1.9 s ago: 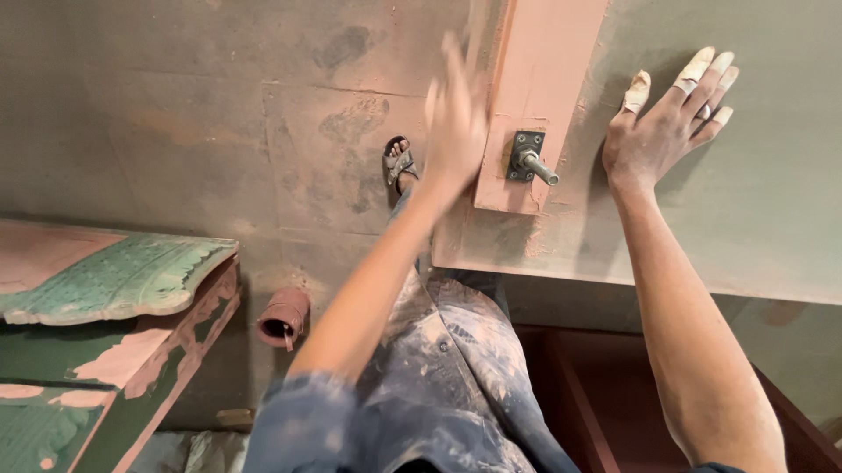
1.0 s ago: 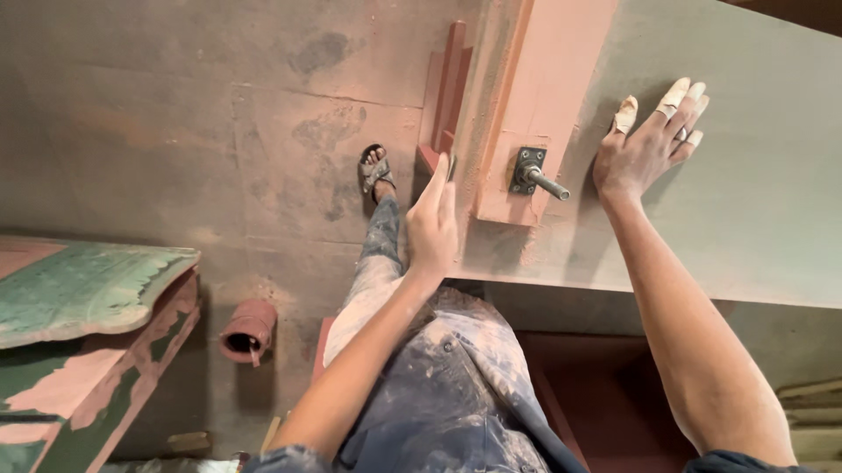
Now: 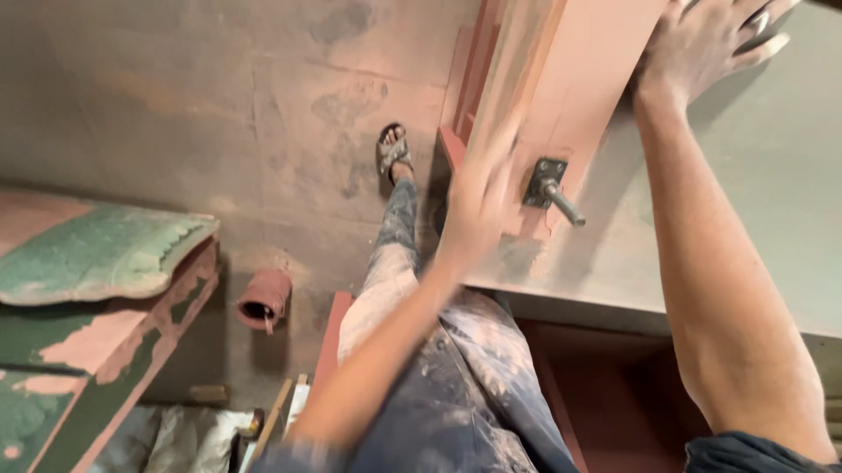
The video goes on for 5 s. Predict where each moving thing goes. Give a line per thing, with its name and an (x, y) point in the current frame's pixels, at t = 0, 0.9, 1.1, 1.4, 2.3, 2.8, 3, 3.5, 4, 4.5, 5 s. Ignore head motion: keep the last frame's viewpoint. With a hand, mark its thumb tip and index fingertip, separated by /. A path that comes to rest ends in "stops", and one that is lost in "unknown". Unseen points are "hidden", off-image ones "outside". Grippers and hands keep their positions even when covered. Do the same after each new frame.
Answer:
folded gray sandpaper piece: hidden hidden hidden hidden hidden hidden (490, 190) (497, 175) (527, 88) outside outside
left hand: (509, 154)/(515, 113) (518, 150)/(522, 111) (506, 193)/(509, 156) (535, 144)/(538, 102) (463, 193)/(464, 165) (450, 272)/(457, 248) (479, 221)/(480, 191) (496, 186)/(500, 152) (530, 98)/(533, 58) (543, 59)/outside outside

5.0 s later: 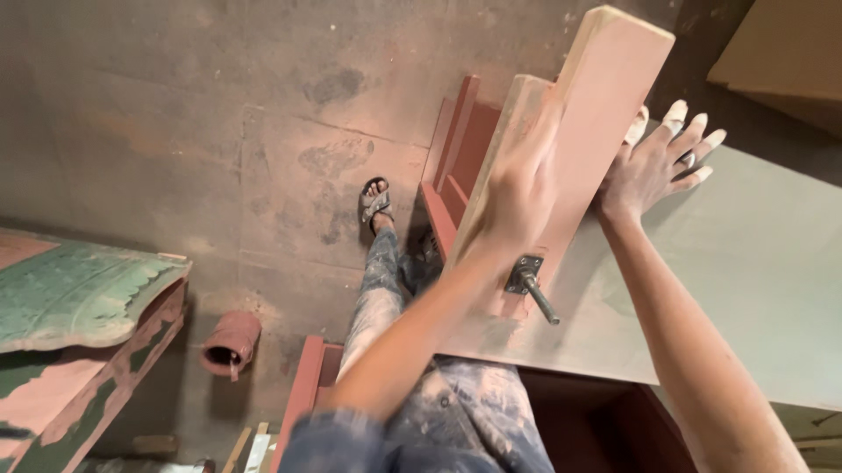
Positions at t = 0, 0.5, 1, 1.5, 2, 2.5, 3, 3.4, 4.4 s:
folded gray sandpaper piece: (566, 85) (598, 6) (535, 135) (484, 242) (440, 331) (506, 240) (495, 269) (486, 259) (519, 207)
left hand: (548, 140)/(554, 93) (584, 60)/(585, 6) (566, 147)/(562, 97) (500, 259)/(506, 218) (425, 351)/(437, 327) (505, 315)/(503, 245) (508, 340)/(509, 268) (477, 334)/(504, 266) (486, 307)/(520, 222)
right hand: (639, 115)/(678, 106) (634, 124)/(676, 115) (636, 124)/(678, 116) (647, 114)/(689, 107) (605, 176)/(660, 153) (555, 312)/(591, 296) (558, 303)/(597, 290) stops

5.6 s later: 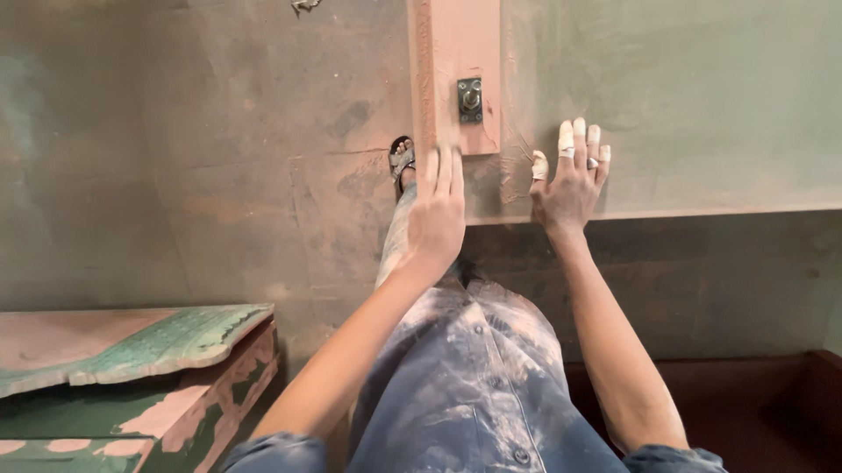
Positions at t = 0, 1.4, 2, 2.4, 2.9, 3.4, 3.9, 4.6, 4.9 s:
folded gray sandpaper piece: (445, 147) (503, 120) (510, 120) (503, 143) (514, 136) (513, 143) (515, 125) (504, 114) (501, 109)
left hand: (450, 200)/(456, 158) (435, 112)/(418, 96) (444, 115)/(434, 102) (436, 114)/(425, 100) (440, 113)/(427, 98) (444, 114)/(430, 98) stops
right hand: (539, 153)/(570, 124) (500, 123)/(509, 105) (515, 125)/(517, 108) (513, 123)/(518, 123) (511, 118)/(517, 119) (511, 122)/(522, 132) (512, 99)/(514, 106) (498, 105)/(513, 115) (497, 103)/(510, 116)

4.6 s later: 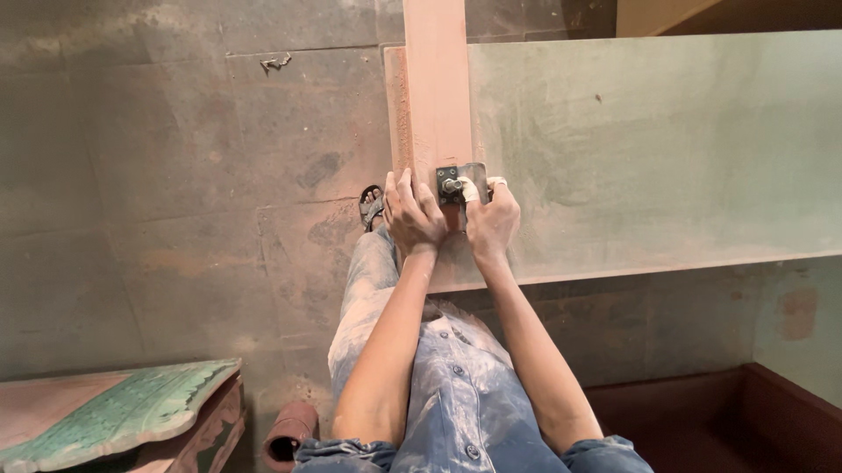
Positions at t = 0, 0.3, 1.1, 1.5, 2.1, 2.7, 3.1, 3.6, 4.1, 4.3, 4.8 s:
folded gray sandpaper piece: (474, 185) (471, 181) (466, 164) (467, 162) (473, 182) (467, 155) (466, 149) (469, 162) (470, 163) (463, 123) (506, 273)
left hand: (421, 186)/(405, 170) (421, 186)/(407, 171) (421, 186)/(405, 169) (421, 186)/(406, 169) (420, 183)/(405, 167) (419, 178)/(403, 162) (418, 177)/(402, 161) (419, 174)/(403, 158) (419, 170)/(404, 155) (420, 175)/(404, 160) (440, 208)/(428, 171)
right hand: (468, 178)/(482, 186) (467, 177)/(479, 186) (465, 166)/(472, 174) (465, 164)/(476, 164) (467, 167)/(478, 169) (463, 159)/(476, 166) (461, 154)/(472, 160) (463, 159)/(473, 164) (461, 160)/(476, 162) (458, 136)/(474, 138) (505, 278)/(509, 273)

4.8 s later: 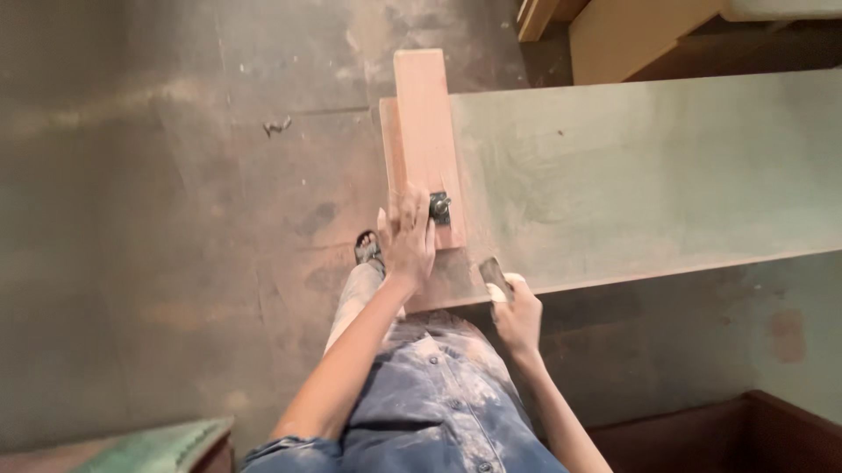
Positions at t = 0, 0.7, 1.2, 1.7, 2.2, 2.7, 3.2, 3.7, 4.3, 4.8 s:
folded gray sandpaper piece: (493, 277) (468, 242) (515, 180) (546, 160) (518, 168) (557, 139) (533, 146) (511, 156) (542, 136) (528, 141)
left hand: (431, 224)/(418, 193) (394, 207)/(410, 211) (525, 56)/(524, 29) (537, 44)/(537, 13) (539, 46)/(541, 11) (536, 43)/(538, 10) (536, 40)/(539, 4) (537, 42)/(538, 6) (542, 37)/(545, 0) (541, 37)/outside
right hand: (492, 281)/(496, 278) (469, 240)/(481, 239) (513, 170)/(504, 186) (536, 151)/(528, 170) (526, 156)/(520, 170) (548, 133)/(551, 151) (528, 140)/(510, 156) (518, 143)/(496, 164) (540, 126)/(517, 148) (527, 133)/(504, 153)

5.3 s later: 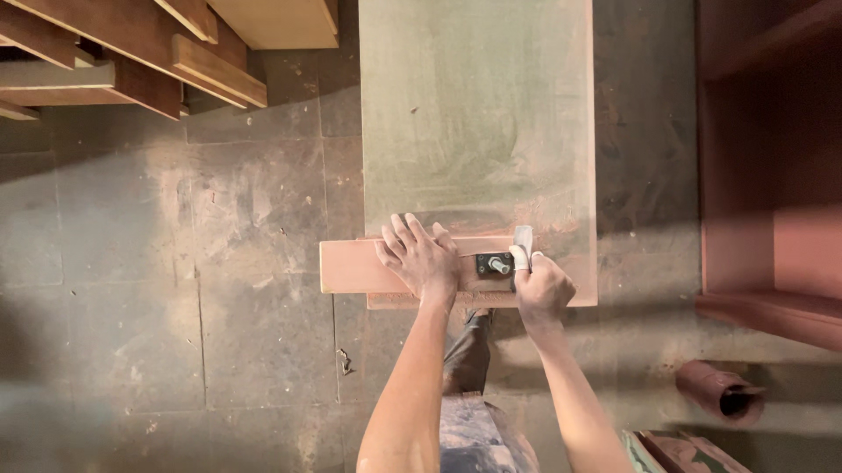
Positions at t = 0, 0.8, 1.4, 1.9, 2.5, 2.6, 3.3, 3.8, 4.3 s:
folded gray sandpaper piece: (522, 243) (524, 238) (532, 294) (516, 235) (515, 238) (511, 226) (520, 247) stops
right hand: (517, 250)/(529, 273) (518, 246)/(529, 267) (526, 292)/(542, 308) (515, 241)/(524, 256) (513, 240)/(522, 260) (512, 232)/(523, 253) (516, 250)/(529, 274) stops

